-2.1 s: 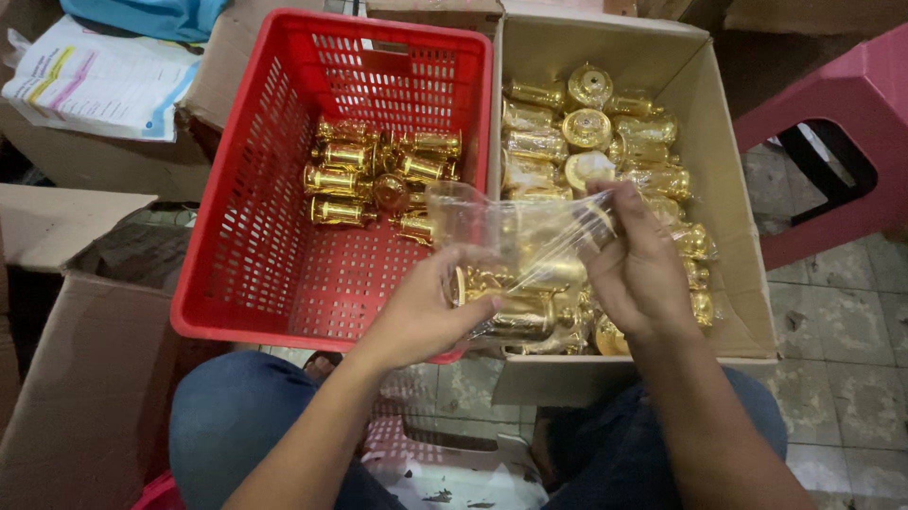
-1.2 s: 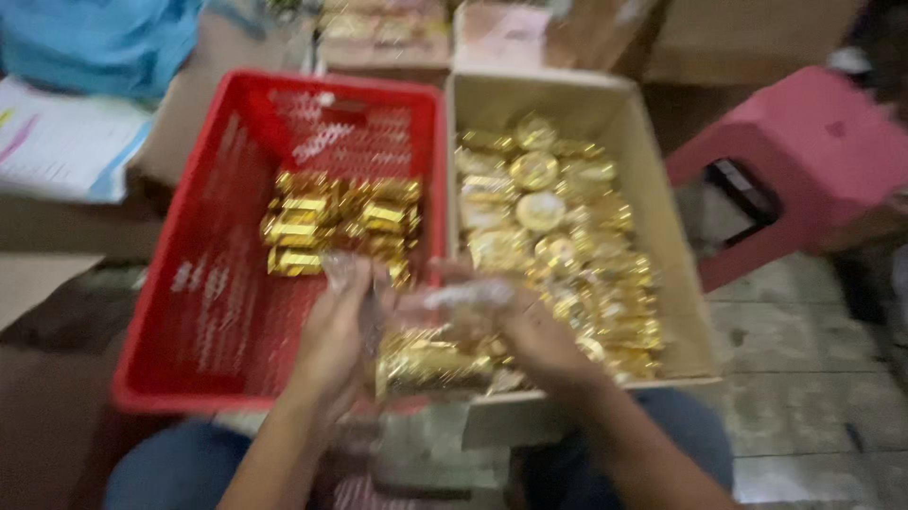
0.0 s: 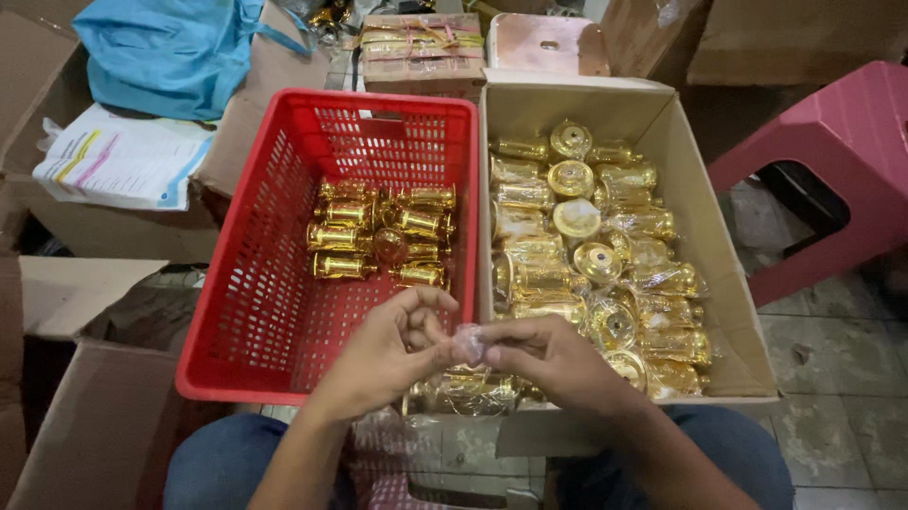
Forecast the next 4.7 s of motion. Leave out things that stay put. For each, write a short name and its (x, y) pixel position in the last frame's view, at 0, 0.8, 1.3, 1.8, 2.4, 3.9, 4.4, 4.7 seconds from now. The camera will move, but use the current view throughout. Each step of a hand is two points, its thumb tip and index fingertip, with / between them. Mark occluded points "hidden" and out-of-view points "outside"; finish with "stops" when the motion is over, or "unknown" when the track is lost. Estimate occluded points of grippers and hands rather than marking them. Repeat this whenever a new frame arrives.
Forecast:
gold trophy cup in clear plastic bag: (465, 392) (466, 410) (463, 408) (450, 393) (441, 334) (458, 354) (469, 346) (456, 321)
left hand: (468, 357)/(462, 319) (493, 372)/(441, 361) (481, 356)/(425, 357) (458, 326)/(421, 341) (467, 321)/(454, 324) (442, 310)/(440, 312) (445, 299)/(444, 304) (452, 303)/(444, 315)
right hand: (482, 355)/(462, 340) (474, 387)/(471, 364) (489, 345)/(495, 350) (464, 354)/(461, 318) (466, 328)/(458, 329) (482, 331)/(502, 348) (487, 329)/(500, 329) (467, 347)/(468, 321)

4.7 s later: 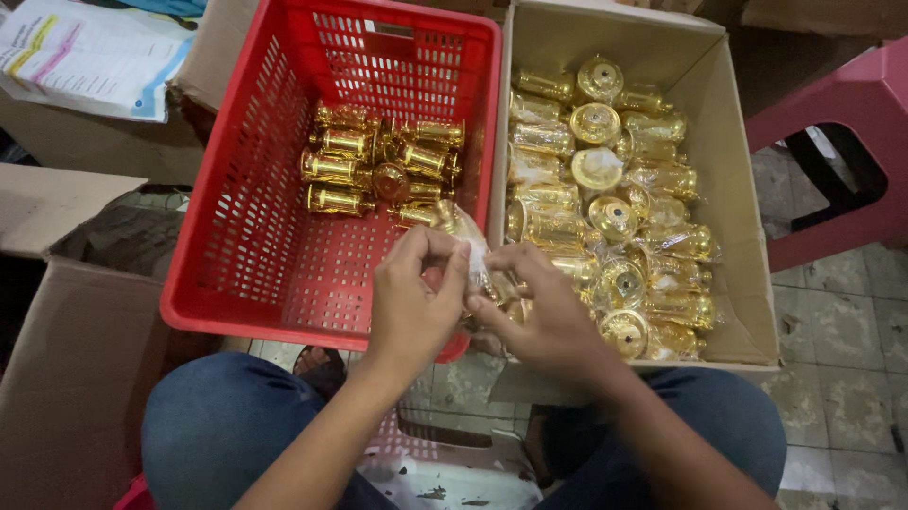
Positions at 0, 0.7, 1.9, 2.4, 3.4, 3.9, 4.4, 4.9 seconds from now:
gold trophy cup in clear plastic bag: (470, 269) (449, 337) (472, 311) (476, 305) (494, 295) (489, 314) (488, 305) (486, 306)
left hand: (468, 250)/(457, 262) (453, 287)/(449, 263) (460, 265)/(474, 258) (469, 285)/(470, 272) (473, 290)/(468, 274) (479, 292)/(473, 283) (482, 287)/(467, 286) (477, 271)/(485, 281)
right hand: (479, 298)/(481, 271) (487, 305)/(464, 295) (492, 287)/(476, 277) (500, 278)/(486, 268) (501, 265)/(501, 247) (495, 285)/(498, 253) (489, 278)/(490, 255) (490, 276)/(487, 247)

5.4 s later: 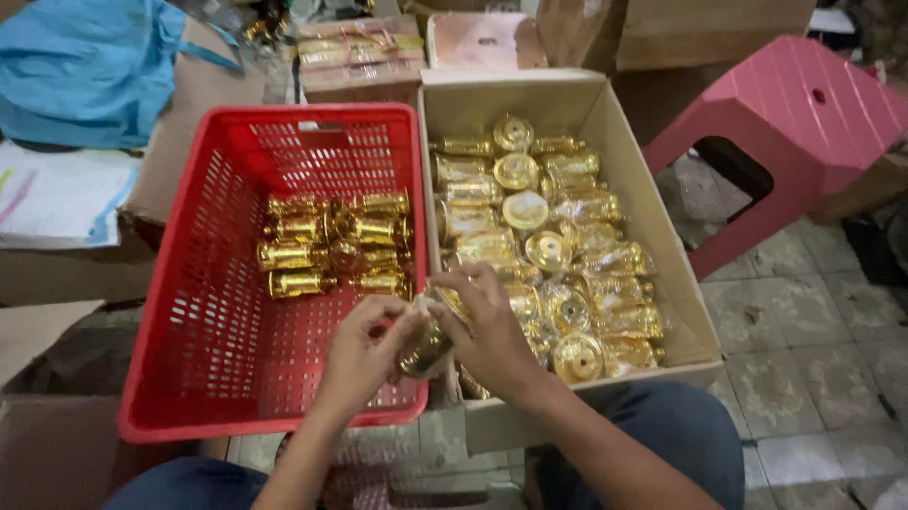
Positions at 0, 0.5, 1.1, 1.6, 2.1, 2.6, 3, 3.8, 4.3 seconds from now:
gold trophy cup in clear plastic bag: (427, 340) (418, 340) (408, 321) (424, 315) (492, 191) (444, 260) (446, 259) (472, 243) (469, 241)
left hand: (416, 320)/(418, 320) (399, 328)/(398, 302) (376, 299)/(349, 266) (389, 307)/(392, 277) (356, 285)/(370, 268) (427, 294)/(415, 238) (421, 266)/(406, 236) (491, 355)/(463, 308) (479, 345)/(464, 304)
right hand: (432, 312)/(427, 285) (412, 324)/(413, 293) (425, 308)/(432, 251) (396, 333)/(417, 262) (464, 221)/(482, 160) (443, 221)/(458, 212) (455, 291)/(427, 227) (470, 247)/(461, 232) (472, 240)/(462, 210)

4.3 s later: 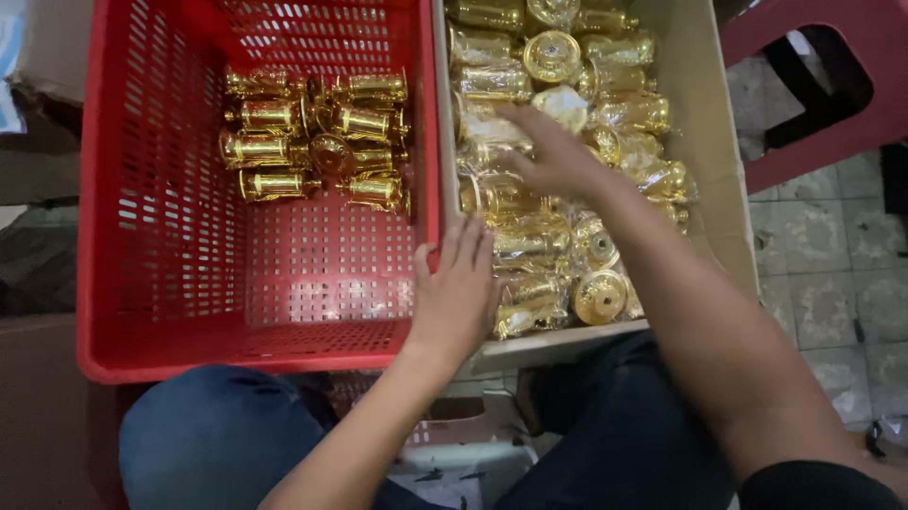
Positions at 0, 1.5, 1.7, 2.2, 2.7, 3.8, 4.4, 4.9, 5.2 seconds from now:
gold trophy cup in clear plastic bag: (494, 153) (511, 147) stops
gold trophy cup: (375, 191) (375, 191) (375, 191) (375, 191) (385, 189) (238, 356) (400, 334) (393, 305) (393, 312)
left hand: (505, 287)/(489, 237) (435, 344)/(432, 303) (415, 368)/(414, 329) (403, 372)/(394, 338) unknown
right hand: (503, 155)/(492, 112) (540, 170)/(539, 139) (478, 147)/(471, 128) (365, 203)/(411, 170) (393, 199)/(415, 198) (322, 387)/(330, 367) (466, 389)/(506, 364) (469, 334)/(486, 283) (476, 322)/(497, 284)

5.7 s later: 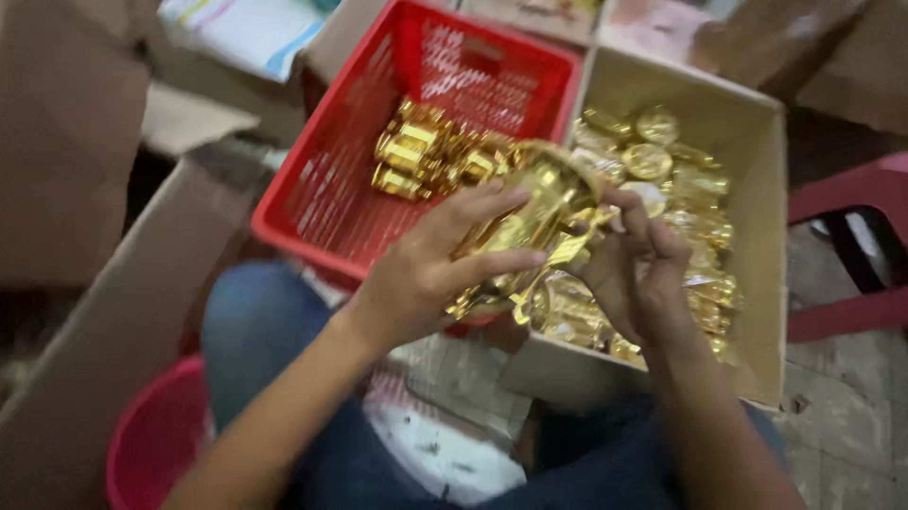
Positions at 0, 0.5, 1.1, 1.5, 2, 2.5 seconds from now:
gold trophy cup: (525, 227) (477, 288) (495, 314) (511, 335) (538, 373) (605, 272)
clear plastic bag: hidden hidden (266, 419) (201, 410) (302, 183) (512, 166)
left hand: (510, 267)/(543, 257) (283, 406)/(274, 339) (257, 462)/(257, 457) (161, 418)/(175, 407) (272, 245)/(265, 219) (476, 118)/(479, 95)
right hand: (637, 244)/(606, 197) (497, 256)/(479, 229) unknown

